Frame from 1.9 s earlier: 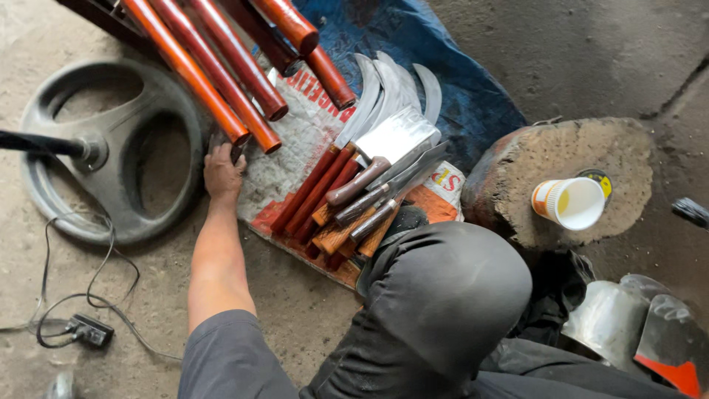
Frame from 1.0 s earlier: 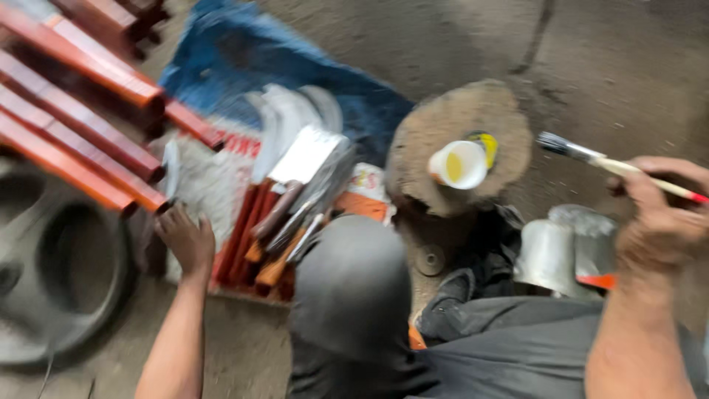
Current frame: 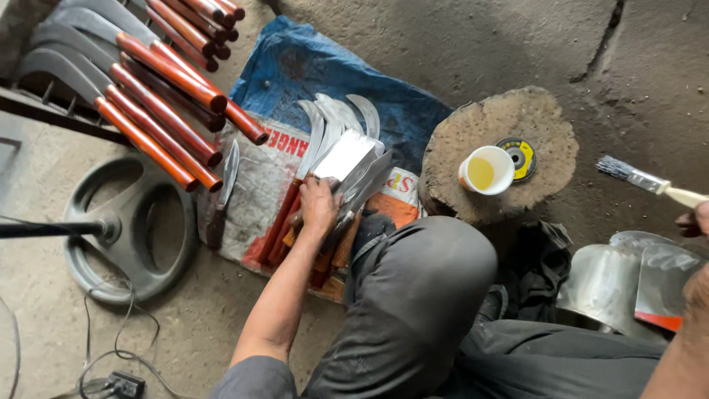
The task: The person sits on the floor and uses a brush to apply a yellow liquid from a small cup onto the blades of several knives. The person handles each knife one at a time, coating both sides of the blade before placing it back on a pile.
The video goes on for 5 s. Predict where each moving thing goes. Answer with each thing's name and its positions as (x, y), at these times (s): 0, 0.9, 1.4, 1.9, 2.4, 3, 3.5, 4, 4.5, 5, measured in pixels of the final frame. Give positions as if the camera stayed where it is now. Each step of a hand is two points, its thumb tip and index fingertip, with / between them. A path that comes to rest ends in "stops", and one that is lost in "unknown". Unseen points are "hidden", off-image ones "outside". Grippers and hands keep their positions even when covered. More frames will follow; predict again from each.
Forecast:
small paintbrush with red-tipped cream handle: (671, 193) (671, 212) (533, 175) (485, 165) (487, 164) (497, 182) (519, 170) (530, 160) (498, 162) (656, 137)
broad clip-point knife with dark wooden handle: (346, 194) (347, 188) (418, 71) (439, 120) (428, 123) (422, 147) (423, 147) (426, 152) (427, 153) (435, 153)
left hand: (340, 195)/(328, 181) (336, 200)/(335, 192) (404, 116)/(400, 89) (416, 154)/(411, 135) (402, 155)/(397, 139) (403, 169)/(396, 149) (404, 167)/(392, 156) (403, 174)/(392, 162) (404, 175)/(394, 171) (408, 181)/(399, 162)
right hand: (702, 225)/(689, 225) (678, 211)/(695, 214) (534, 176)/(542, 170) (481, 167)/(490, 157) (483, 169)/(490, 160) (497, 180)/(505, 171) (516, 174)/(519, 166) (548, 166)/(556, 160) (512, 174)/(518, 164) (673, 148)/(683, 145)

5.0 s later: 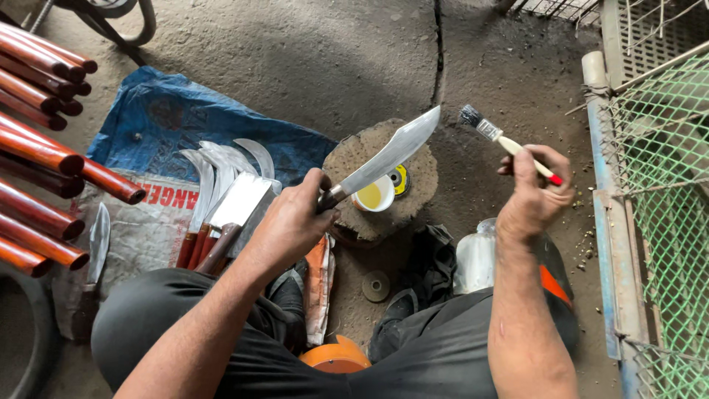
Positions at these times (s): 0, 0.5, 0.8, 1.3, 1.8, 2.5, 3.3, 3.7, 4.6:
small paintbrush with red-tipped cream handle: (510, 145) (446, 177) (501, 155) (511, 141) (423, 185) (424, 188) (418, 194) (442, 175) (458, 146)
broad clip-point knife with dark wooden handle: (354, 183) (373, 192) (371, 191) (382, 200) (353, 210) (354, 221) (358, 229) (377, 222) (357, 223)
left hand: (338, 213)/(324, 197) (354, 204)/(371, 211) (356, 206)/(372, 214) (366, 220)/(373, 230) (352, 237)/(356, 237) (354, 253)/(355, 240) (363, 263)/(357, 247) (375, 249)/(374, 230) (354, 259)/(351, 247)
right hand: (521, 151)/(527, 148) (467, 180)/(467, 176) (520, 161)/(520, 158) (526, 147)/(529, 143) (438, 192)/(441, 181) (432, 185)/(437, 180) (426, 190)/(429, 187) (454, 170)/(459, 168) (463, 145)/(466, 143)

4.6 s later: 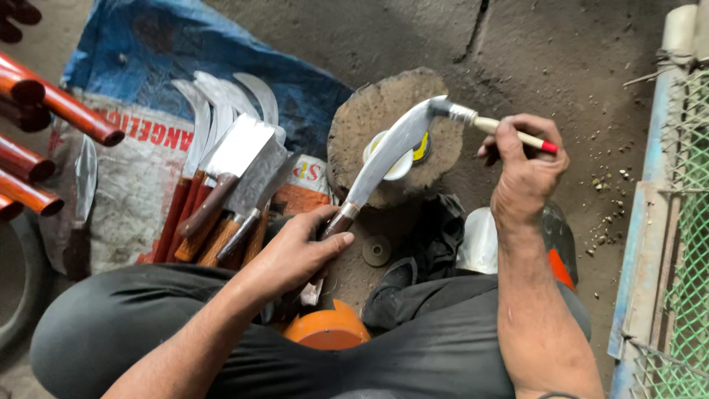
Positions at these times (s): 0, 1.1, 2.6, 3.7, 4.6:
small paintbrush with red-tipped cream handle: (493, 126) (453, 174) (430, 169) (431, 192) (520, 134)
broad clip-point knife with dark wooden handle: (358, 197) (356, 196) (353, 193) (353, 187) (339, 181)
left hand: (350, 239)/(348, 222) (345, 238)/(343, 214) (349, 235)/(348, 212) (348, 232)/(339, 220) (339, 217)/(328, 192)
right hand: (499, 126)/(503, 123) (464, 176)/(468, 173) (438, 178)/(442, 170) (440, 201)/(444, 190) (543, 133)/(545, 130)

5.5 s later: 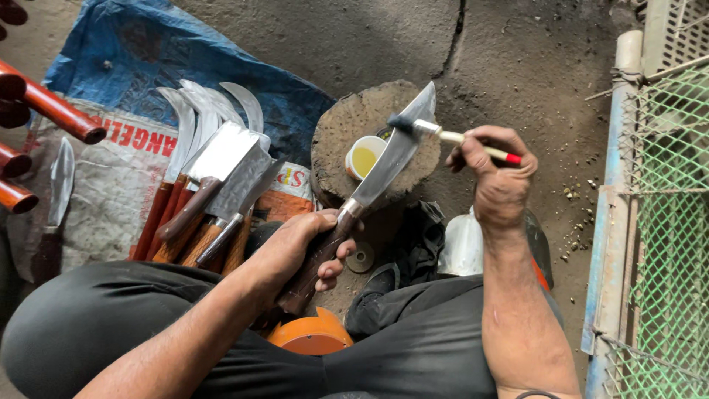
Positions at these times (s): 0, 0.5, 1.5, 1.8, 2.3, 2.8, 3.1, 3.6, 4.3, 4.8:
small paintbrush with red-tipped cream handle: (454, 139) (486, 119) (432, 180) (413, 193) (481, 141) (500, 144) (429, 187) (467, 161) (483, 135) (443, 173)
broad clip-point knife with dark wooden handle: (360, 197) (359, 196) (343, 183) (344, 182) (359, 197) (362, 199) (358, 194) (358, 194) (360, 203) (342, 183)
left hand: (332, 221)/(355, 228) (329, 216)/(354, 226) (318, 205)/(349, 212) (320, 206)/(350, 212) (327, 217)/(355, 227) (330, 220)/(349, 227) (329, 216)/(349, 224) (340, 219)/(350, 227) (344, 227)/(348, 234) (329, 206)/(343, 214)
right hand: (469, 142)/(470, 137) (499, 125)/(501, 118) (446, 188)/(446, 179) (429, 198)/(431, 188) (498, 143)/(500, 141) (521, 146)/(518, 147) (446, 192)/(449, 181) (487, 160)/(486, 156) (493, 139)/(498, 135) (459, 173)/(459, 167)

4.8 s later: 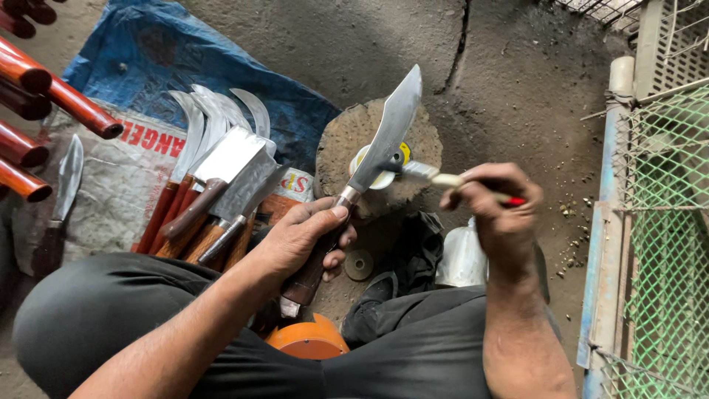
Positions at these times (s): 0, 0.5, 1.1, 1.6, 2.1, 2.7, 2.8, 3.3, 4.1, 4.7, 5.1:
small paintbrush with red-tipped cream handle: (452, 182) (482, 140) (437, 194) (505, 149) (570, 124) (434, 196) (446, 183) (431, 197) (516, 166) (477, 119) (467, 116)
broad clip-point knife with dark wooden handle: (354, 186) (367, 200) (362, 188) (369, 203) (378, 218) (360, 180) (361, 183) (366, 185) (354, 184) (169, 162) (103, 191)
left hand: (340, 208)/(353, 217) (351, 222)/(360, 228) (343, 212)/(361, 225) (347, 223)/(363, 238) (357, 245)/(368, 247) (343, 227)/(337, 191) (342, 228)/(339, 193) (339, 231)/(340, 196) (314, 231)/(328, 184) (166, 226)/(142, 195) (122, 228)/(97, 217)
right hand: (467, 182)/(467, 177) (494, 150)/(497, 142) (454, 197)/(456, 188) (522, 155)/(523, 150) (585, 129)/(589, 129) (443, 205)/(448, 196) (457, 190)/(461, 185) (449, 206)/(450, 199) (522, 169)/(528, 163) (453, 146)/(460, 140) (444, 146)/(449, 140)

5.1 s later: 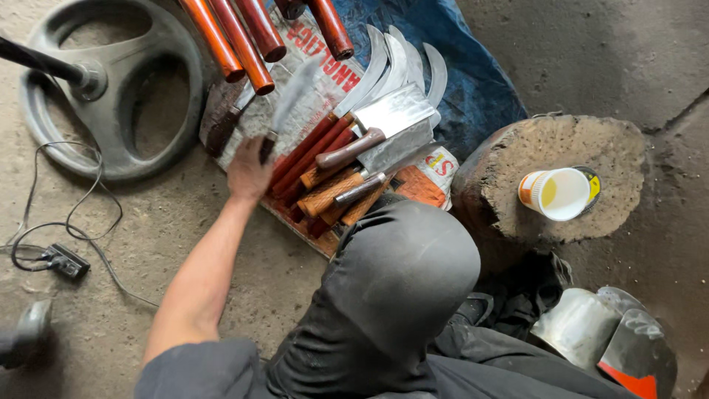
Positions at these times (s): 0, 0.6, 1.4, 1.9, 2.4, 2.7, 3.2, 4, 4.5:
small paintbrush with red-tipped cream handle: outside (684, 191) (683, 241) (681, 266) outside (696, 276) (593, 234) (692, 252) (681, 247)
broad clip-point knife with dark wooden handle: (279, 117) (247, 125) (254, 124) stops
curved knife with dark wooden handle: (384, 175) (384, 175) (384, 175) (384, 175) (398, 160) (472, 38) (546, 165) (537, 179) (538, 194)
left hand: (279, 154)/(266, 137) (253, 138)/(239, 118) (345, 160)/(343, 151) (360, 197)/(360, 183) (373, 173)/(395, 160) (447, 87)/(448, 56) (514, 198)/(514, 171) (503, 208)/(501, 185) (504, 221)/(505, 196)
right hand: (655, 226)/(666, 223) (663, 231)/(674, 229) (682, 275)/(671, 270) (687, 298)/(680, 292) outside (704, 279)/outside (596, 238)/(602, 234) outside (699, 252)/(700, 262)

